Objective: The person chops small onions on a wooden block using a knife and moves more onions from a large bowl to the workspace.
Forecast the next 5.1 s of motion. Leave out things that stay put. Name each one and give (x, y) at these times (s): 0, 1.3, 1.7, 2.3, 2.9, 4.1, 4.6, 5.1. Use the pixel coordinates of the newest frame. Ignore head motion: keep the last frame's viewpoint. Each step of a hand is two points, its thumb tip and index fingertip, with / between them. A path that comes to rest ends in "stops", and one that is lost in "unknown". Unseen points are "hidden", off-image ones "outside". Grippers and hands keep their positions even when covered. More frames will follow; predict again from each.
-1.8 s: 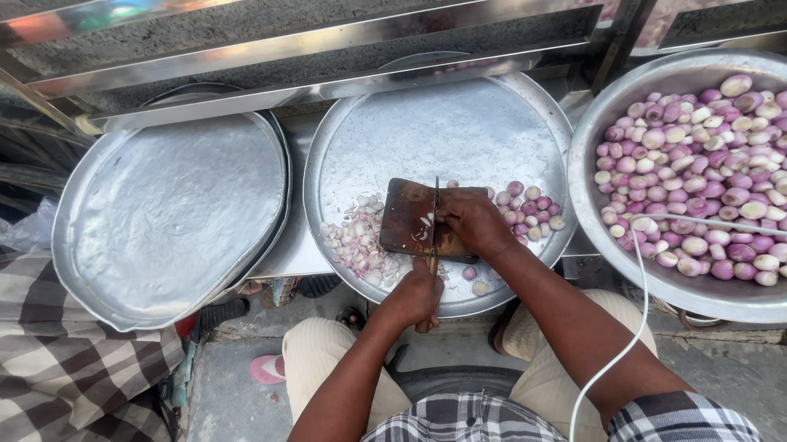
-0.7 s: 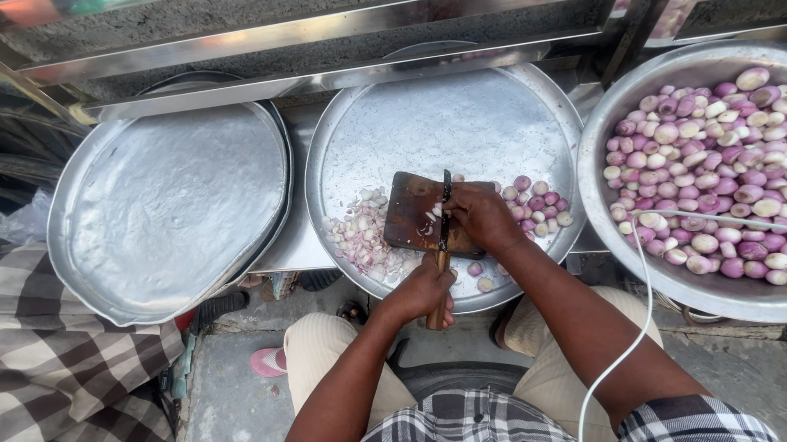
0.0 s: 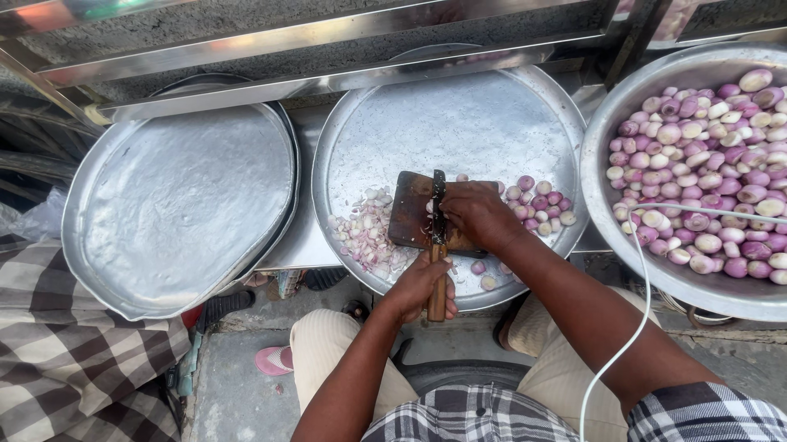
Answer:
wooden-handled knife: (438, 238) (438, 242) (402, 235) (396, 244) (431, 237) (444, 237) stops
left hand: (448, 261)/(447, 259) (447, 273)/(435, 268) (417, 266)/(404, 266) (420, 281)/(408, 283) (445, 270)/(433, 268) (448, 271)/(432, 265) (449, 271)/(435, 269) (453, 270)/(443, 267)
right hand: (447, 215)/(443, 207) (445, 218)/(445, 215) (518, 176)/(518, 166) (451, 213)/(451, 197) (449, 216)/(451, 205) stops

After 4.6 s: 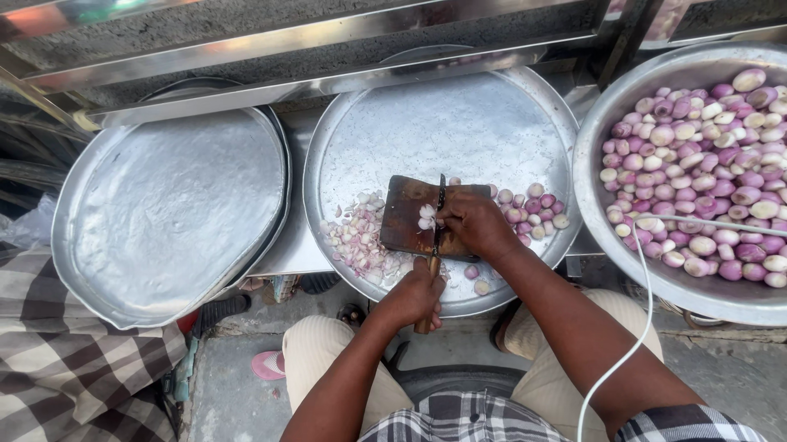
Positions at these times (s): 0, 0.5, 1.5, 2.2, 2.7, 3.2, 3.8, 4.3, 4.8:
wooden-handled knife: (435, 242) (437, 241) (426, 238) (431, 241) (434, 245) (425, 235) (421, 243) (424, 264) (391, 240)
left hand: (441, 275)/(427, 273) (445, 273)/(435, 270) (433, 272)/(415, 266) (441, 274)/(427, 269) (446, 269)/(442, 266) (433, 271)/(417, 266) (433, 273)/(421, 272) (433, 298)/(420, 296) (412, 269)/(399, 273)
right hand: (442, 219)/(439, 214) (441, 218)/(438, 213) (436, 223)/(437, 220) (438, 219)/(438, 216) (435, 221)/(437, 216) (440, 219)/(437, 212) (462, 204)/(458, 193) (499, 259)/(502, 247) (495, 236)/(498, 223)

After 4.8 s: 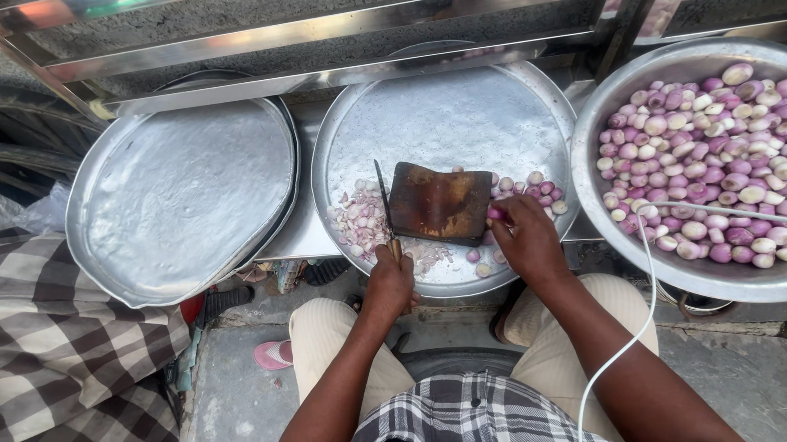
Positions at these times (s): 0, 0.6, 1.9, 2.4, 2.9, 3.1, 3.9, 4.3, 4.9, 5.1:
wooden-handled knife: (391, 227) (427, 236) (430, 232) (428, 233) (429, 234) (426, 235) (422, 228) (428, 228) (427, 231) (430, 235)
small peeled onion: (496, 214) (443, 206) (433, 216) (430, 215) (430, 211) (434, 217) (426, 213) (432, 211) stops
left hand: (412, 255)/(399, 259) (435, 268)/(424, 268) (433, 265)/(419, 265) (437, 266)/(423, 262) (438, 266)/(426, 263) (438, 265)/(428, 261) (429, 261)/(413, 255) (431, 264)/(417, 258) (436, 265)/(422, 261) (437, 267)/(424, 263)
right hand: (492, 222)/(495, 209) (445, 209)/(446, 201) (437, 214)/(436, 211) (437, 214)/(437, 209) (438, 212)/(436, 208) (438, 212)/(439, 209) (436, 216)/(433, 204) (439, 213)/(439, 206) stops

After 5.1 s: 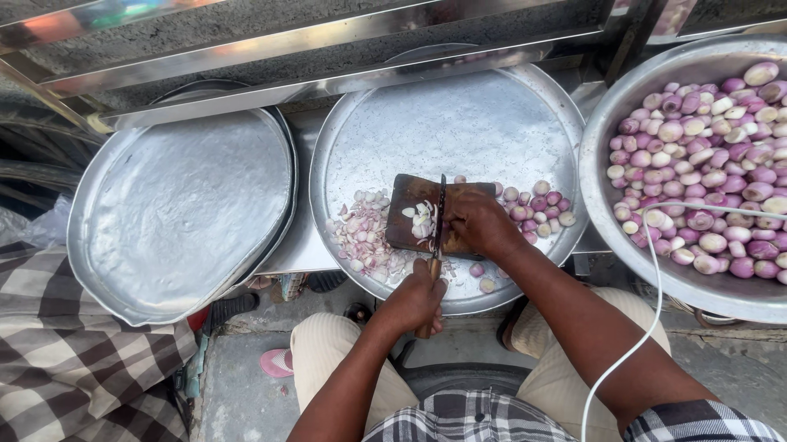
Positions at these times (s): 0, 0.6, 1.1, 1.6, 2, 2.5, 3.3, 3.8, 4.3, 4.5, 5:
wooden-handled knife: (438, 243) (439, 243) (440, 245) (416, 240) (403, 251) (399, 265) (415, 253) (431, 237) (437, 237) stops
left hand: (445, 276)/(432, 271) (450, 277)/(437, 272) (452, 273)/(443, 270) (429, 272)/(417, 272) (419, 286)/(404, 283) (416, 299)/(404, 301) (424, 288)/(417, 290) (441, 270)/(429, 266) (437, 276)/(417, 259) (442, 272)/(424, 262) (444, 273)/(429, 268)
right hand: (450, 219)/(448, 214) (451, 218)/(449, 215) (453, 218)/(448, 213) (475, 223)/(473, 211) (510, 270)/(519, 248) (509, 272)/(507, 255) (448, 228)/(446, 215) (449, 216)/(447, 206) (450, 218)/(448, 215) stops

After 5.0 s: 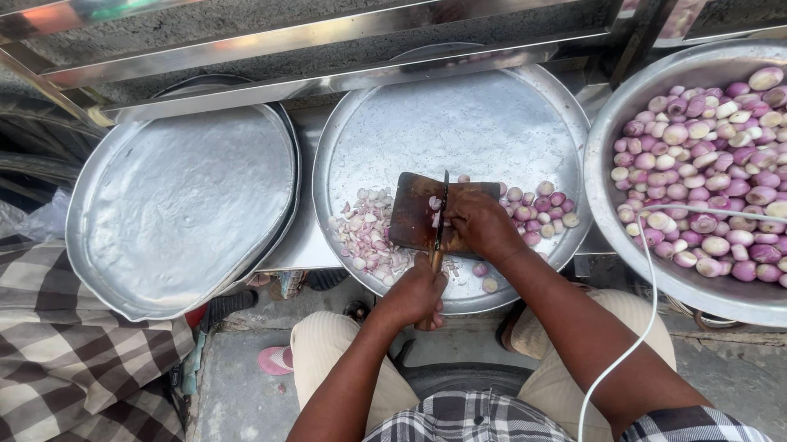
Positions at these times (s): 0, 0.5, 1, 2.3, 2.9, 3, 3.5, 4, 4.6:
wooden-handled knife: (439, 239) (441, 240) (440, 238) (438, 242) (378, 222) (404, 218) (405, 229) (406, 240) (341, 240)
left hand: (446, 272)/(431, 266) (449, 269)/(436, 263) (452, 267)/(440, 265) (446, 270)/(429, 257) (482, 269)/(472, 269) (489, 261)/(478, 260) (503, 234)/(491, 233) (434, 255)/(421, 257) (361, 272)/(355, 274)
right hand: (453, 217)/(451, 213) (453, 215)/(450, 211) (451, 216)/(452, 212) (450, 215)/(447, 214) (396, 259)/(390, 248) (431, 262)/(428, 256) (516, 310)/(511, 297) (533, 293)/(535, 282) (492, 254)/(498, 242)

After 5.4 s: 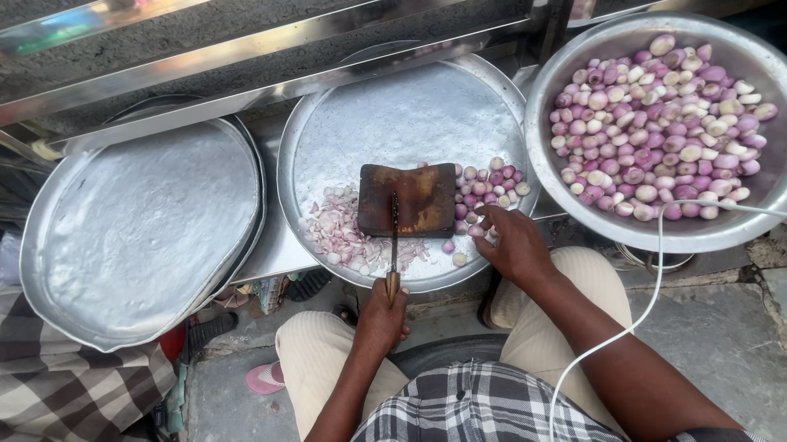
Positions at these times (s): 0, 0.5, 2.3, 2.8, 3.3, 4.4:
wooden-handled knife: (395, 255) (390, 248) hidden hidden hidden (403, 232)
small peeled onion: (481, 221) (429, 209) hidden hidden hidden (402, 200)
right hand: (477, 237)/(480, 217) (433, 218)/(426, 208) (413, 218)/(411, 218) (422, 210)/(417, 210) (410, 212)/(407, 213) (407, 205)/(405, 200)

